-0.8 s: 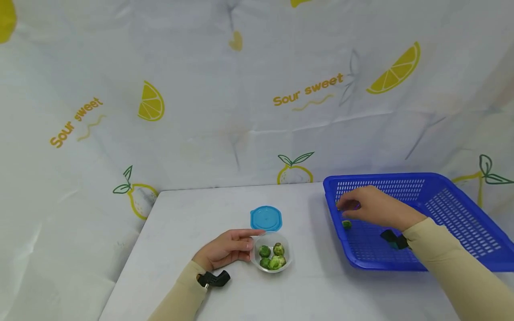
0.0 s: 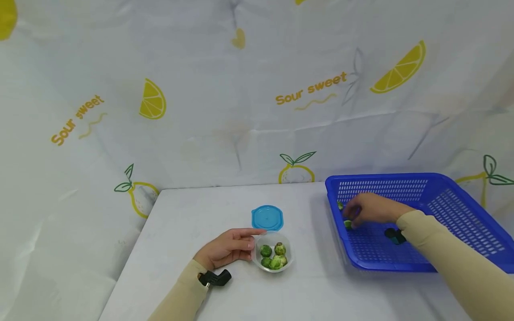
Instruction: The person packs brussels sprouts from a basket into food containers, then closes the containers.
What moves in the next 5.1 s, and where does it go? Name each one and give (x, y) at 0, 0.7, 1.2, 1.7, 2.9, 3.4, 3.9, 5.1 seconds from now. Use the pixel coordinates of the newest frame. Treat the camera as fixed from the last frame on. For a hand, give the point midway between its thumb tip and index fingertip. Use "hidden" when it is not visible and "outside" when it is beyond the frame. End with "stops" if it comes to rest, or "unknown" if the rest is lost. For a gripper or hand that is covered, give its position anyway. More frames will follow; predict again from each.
light green brussels sprout: (348, 224) (347, 224) (351, 217) (353, 204) (272, 235) (264, 248) stops
right hand: (355, 225) (354, 226) (359, 221) (360, 207) (279, 237) (271, 249) (270, 253) (304, 223)

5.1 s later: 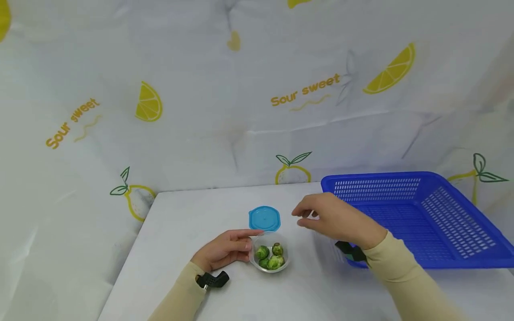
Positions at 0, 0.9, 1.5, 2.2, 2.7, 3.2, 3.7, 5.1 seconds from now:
small dark green brussels sprout: (336, 205) (336, 205) hidden hidden (345, 201) (324, 198) (274, 222) (268, 243)
right hand: (302, 222) (343, 203) (340, 207) (340, 207) (351, 205) (329, 201) (280, 225) (273, 246)

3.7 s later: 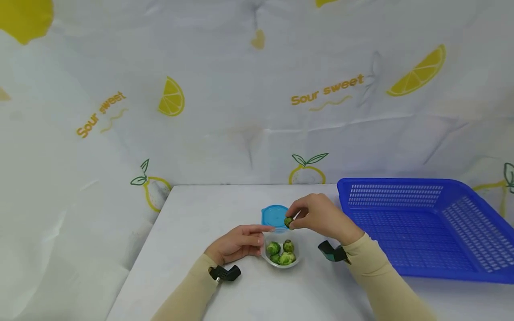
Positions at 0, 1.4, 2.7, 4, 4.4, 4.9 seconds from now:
small dark green brussels sprout: (288, 221) (281, 242) stops
blue plastic lid: (276, 216) (276, 216) (276, 217) (277, 207) (277, 210) (279, 227)
left hand: (274, 236) (274, 235) (267, 216) (269, 208) (265, 209) (266, 226)
right hand: (295, 225) (287, 245) (298, 216) (299, 202) (303, 209) (305, 226)

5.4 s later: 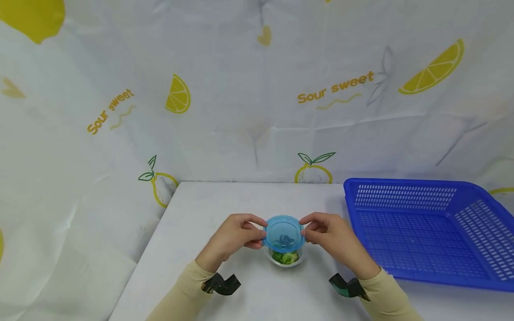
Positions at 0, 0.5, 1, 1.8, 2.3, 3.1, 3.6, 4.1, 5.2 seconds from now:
blue plastic lid: (284, 234) (285, 242) (285, 246) (284, 243) (280, 232) stops
clear plastic food container: (285, 252) (285, 252) (285, 252) (284, 247) (280, 235) stops
left hand: (272, 230) (274, 239) (275, 241) (274, 238) (270, 227) (270, 227) (271, 227) stops

